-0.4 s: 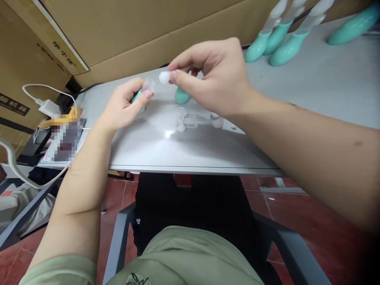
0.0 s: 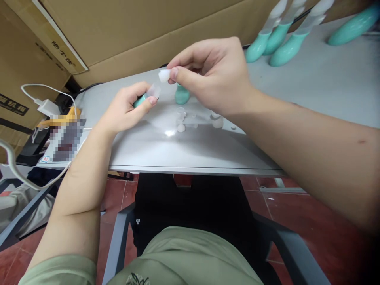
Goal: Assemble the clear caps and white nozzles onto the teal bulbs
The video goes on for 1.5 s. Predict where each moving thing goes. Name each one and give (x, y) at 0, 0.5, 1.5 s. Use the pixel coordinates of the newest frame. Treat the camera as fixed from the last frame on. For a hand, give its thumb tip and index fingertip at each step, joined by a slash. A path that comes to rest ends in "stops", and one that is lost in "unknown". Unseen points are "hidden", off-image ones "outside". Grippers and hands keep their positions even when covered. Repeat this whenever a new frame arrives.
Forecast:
white nozzle: (164, 75) (163, 84) (164, 94)
right hand: (167, 73)/(167, 78) (164, 83)/(166, 88) (159, 95)/(158, 96)

